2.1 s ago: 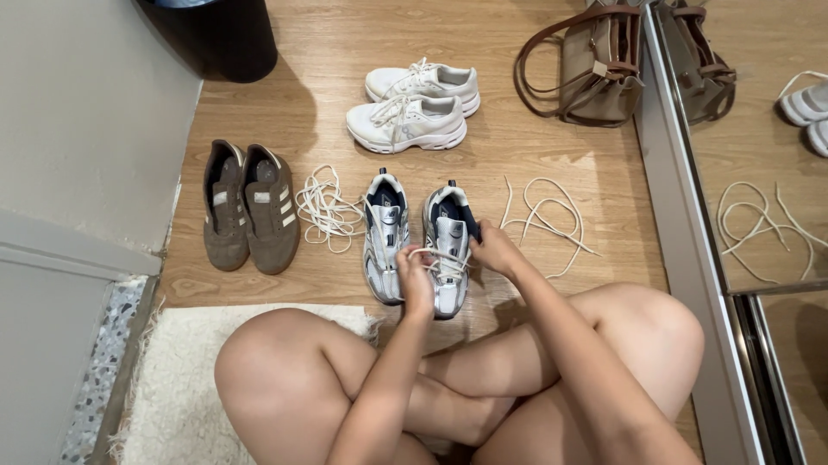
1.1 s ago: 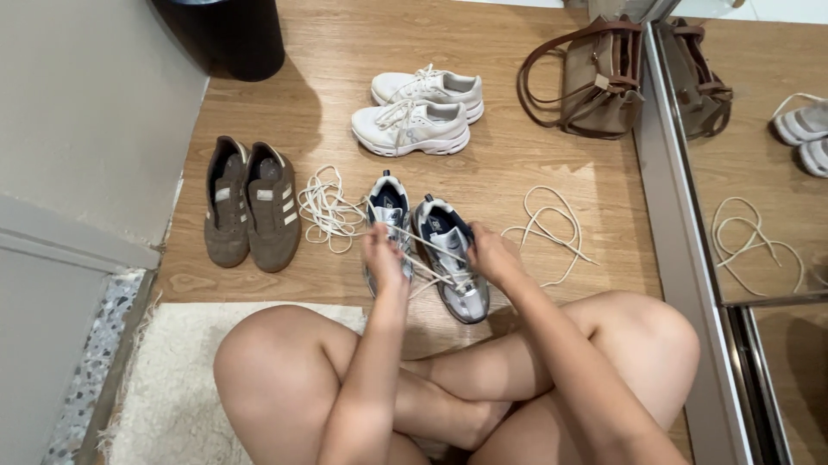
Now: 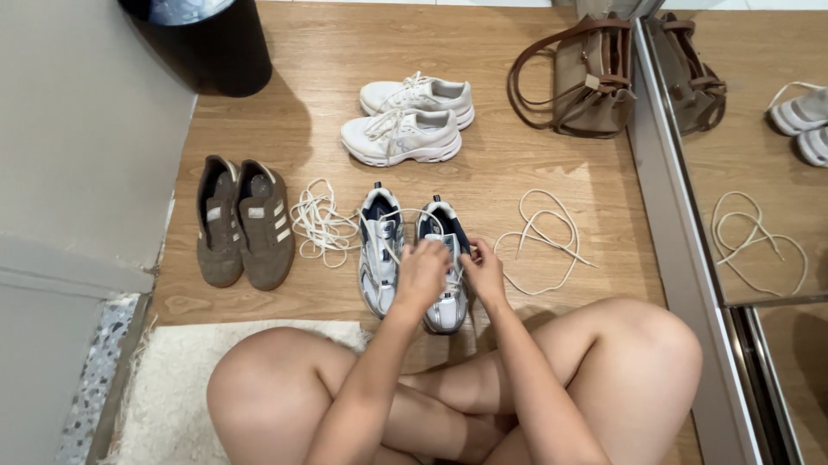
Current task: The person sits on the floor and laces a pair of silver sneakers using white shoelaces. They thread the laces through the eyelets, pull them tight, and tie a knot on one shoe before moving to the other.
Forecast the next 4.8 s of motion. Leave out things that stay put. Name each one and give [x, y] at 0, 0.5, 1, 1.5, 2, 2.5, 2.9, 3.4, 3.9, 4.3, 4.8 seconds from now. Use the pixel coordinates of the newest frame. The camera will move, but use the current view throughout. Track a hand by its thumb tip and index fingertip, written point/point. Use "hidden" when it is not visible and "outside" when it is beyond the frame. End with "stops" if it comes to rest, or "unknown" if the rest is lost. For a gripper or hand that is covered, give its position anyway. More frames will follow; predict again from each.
white shoelace: [432, 265] [411, 280] [387, 252] [431, 286] [444, 272] [425, 280] [439, 281] [455, 276] [429, 278] [440, 277] [451, 285]
left hand: [444, 263]/[446, 259] [340, 191]/[324, 188] [434, 266]/[413, 258] [411, 272]/[409, 268] [406, 269]/[405, 265] [422, 260]/[415, 256] [427, 265]/[417, 267] [422, 263]/[412, 267] [425, 264]/[415, 257] [423, 264]/[413, 267] [421, 263]/[410, 253]
right hand: [463, 256]/[465, 242] [462, 256]/[463, 241] [439, 280]/[440, 268] [441, 261]/[441, 275] [483, 232]/[486, 249] [439, 278]/[432, 267] [442, 286]/[449, 283] [531, 229]/[514, 235] [438, 284]/[431, 272] [449, 262]/[453, 261] [498, 224]/[515, 208]

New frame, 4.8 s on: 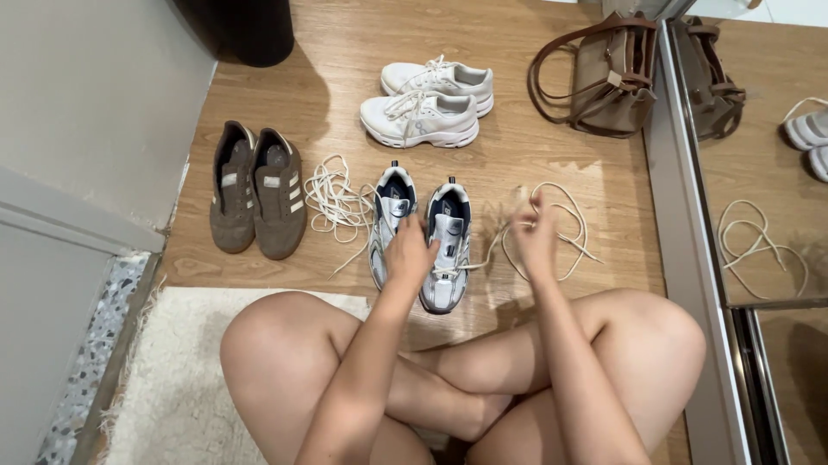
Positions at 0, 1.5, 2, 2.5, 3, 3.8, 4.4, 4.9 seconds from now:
silver and navy sneaker: [445, 245] [450, 242] [452, 240] [453, 243] [451, 236] [453, 233] [448, 226] [459, 237]
white shoelace: [463, 267] [455, 256] [469, 259] [461, 259] [430, 245] [461, 250] [423, 239] [447, 264]
left hand: [435, 243]/[425, 232] [446, 254]/[451, 244] [463, 259]/[461, 245] [443, 250]/[451, 246] [357, 202]/[358, 196] [441, 245]/[445, 235] [364, 208]/[369, 205] [436, 224]/[427, 214]
right hand: [515, 210]/[534, 196] [476, 233]/[476, 210] [472, 234]/[479, 214] [475, 233]/[475, 212] [479, 229]/[484, 212] [479, 225]/[478, 204] [480, 220]/[481, 200] [475, 234]/[472, 205]

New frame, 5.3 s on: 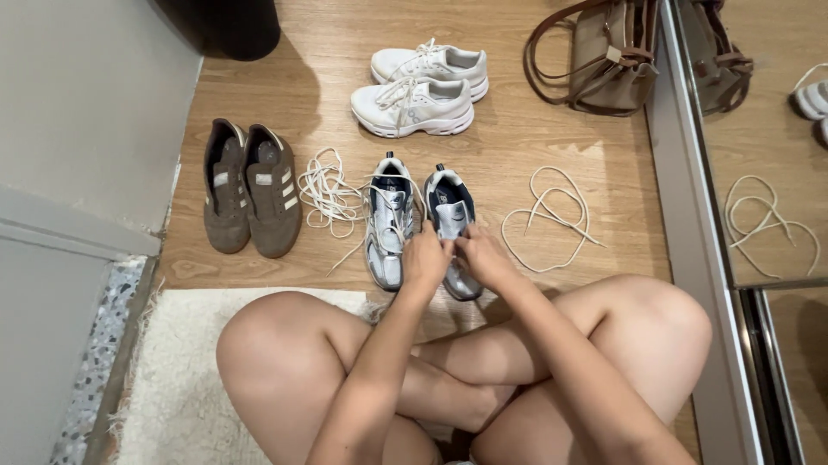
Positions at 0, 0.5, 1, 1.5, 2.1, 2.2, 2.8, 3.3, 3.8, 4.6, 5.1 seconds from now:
white shoelace: [417, 213] [442, 256] [453, 253] [448, 255] [467, 248] [461, 251] [455, 255] [462, 257] [480, 242] [469, 242] [476, 236]
left hand: [447, 238]/[431, 233] [430, 239]/[423, 224] [428, 235]/[419, 220] [440, 236]/[431, 221] [438, 239]/[429, 219] [441, 238]/[431, 220] [438, 240]/[431, 224] stops
right hand: [457, 258]/[459, 248] [454, 261]/[456, 257] [475, 244]/[479, 236] [455, 255]/[458, 250] [513, 236]/[515, 228] [485, 235]/[481, 224] [476, 245]/[475, 237] [508, 220]/[507, 211] [458, 257]/[451, 246] [548, 219]/[539, 225] [448, 257]/[450, 248]

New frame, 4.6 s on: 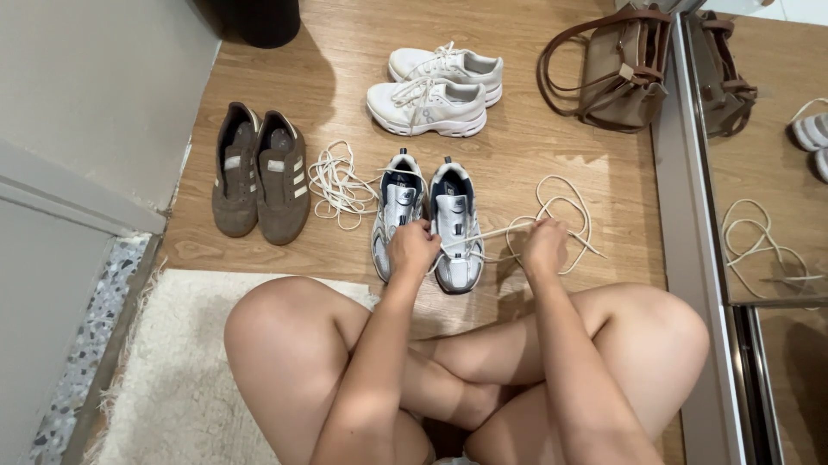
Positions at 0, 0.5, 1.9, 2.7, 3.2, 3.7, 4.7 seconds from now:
white shoelace: [471, 242] [479, 235] [492, 228] [447, 250] [447, 249] [451, 249] [420, 263]
left hand: [437, 237]/[430, 227] [441, 236]/[430, 226] [444, 236]/[436, 235] [455, 252]/[434, 243] [453, 248]/[439, 251] [452, 247]/[437, 231] [476, 262]/[466, 249]
right hand: [549, 222]/[540, 228] [450, 254]/[453, 245] [464, 253]/[463, 243] [460, 242]/[461, 236] [461, 247]/[460, 237] [464, 240]/[462, 233] [479, 216]/[484, 205]

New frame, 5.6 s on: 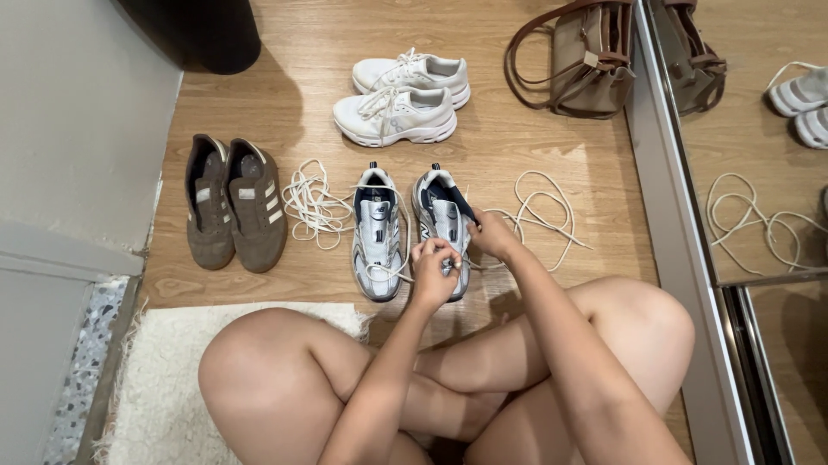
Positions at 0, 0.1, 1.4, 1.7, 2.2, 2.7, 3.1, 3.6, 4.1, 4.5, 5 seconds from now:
white shoelace: [455, 260] [459, 262] [436, 255] [454, 259] [456, 258] [425, 249] [443, 259] [446, 259] [406, 240] [422, 261] [399, 254]
left hand: [456, 267]/[457, 263] [459, 273]/[453, 267] [421, 245]/[426, 244] [456, 258]/[445, 245] [443, 254]/[447, 248] [389, 221]/[385, 219] [436, 255]/[441, 253] [436, 258]/[439, 250] [345, 218]/[345, 220] [406, 219]/[400, 215] [442, 262]/[442, 254]
right hand: [470, 226]/[471, 216] [467, 227]/[466, 213] [464, 227]/[462, 212] [463, 227]/[464, 211] [466, 229]/[466, 211] [464, 228]/[468, 217] [455, 229]/[458, 218] [458, 228]/[464, 195] [463, 227]/[469, 198] [460, 230]/[458, 201] [461, 230]/[462, 204]

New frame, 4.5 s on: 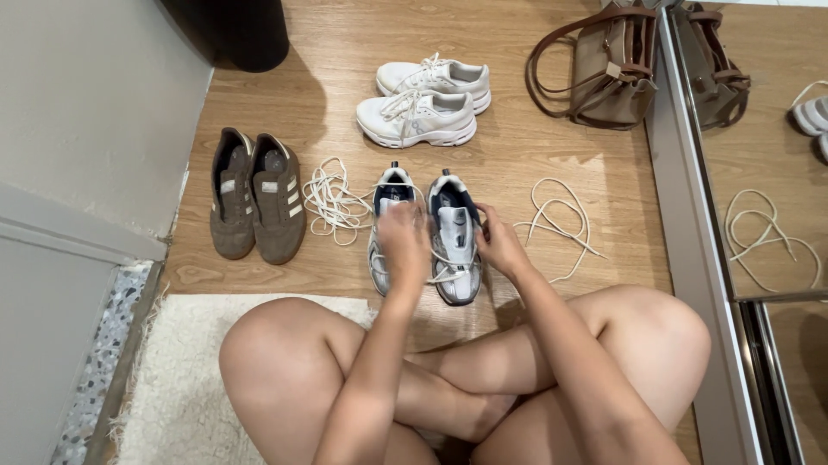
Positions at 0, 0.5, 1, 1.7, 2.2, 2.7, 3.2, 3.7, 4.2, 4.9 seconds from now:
silver and navy sneaker: [454, 238] [454, 235] [454, 237] [458, 217] [462, 224] stops
white shoelace: [437, 260] [414, 252] [444, 251] [427, 233] [411, 249] [409, 252] [466, 256] [471, 256] [410, 247] [409, 248]
left hand: [424, 217]/[418, 212] [456, 262]/[456, 254] [428, 233]/[428, 226] [393, 207]/[388, 204] [451, 254]/[462, 245] [465, 254]/[467, 248] [471, 263]/[467, 249] [466, 259]/[468, 250] [462, 253]/[469, 247] [459, 254]/[470, 242]
right hand: [476, 231]/[475, 203] [477, 231]/[479, 206] [480, 233]/[481, 207] [486, 222]/[493, 200] [477, 237]/[492, 240] [470, 246]/[483, 261] [480, 259]/[482, 257] [478, 259]/[480, 257] [479, 236]/[485, 219] [484, 237]/[482, 221]

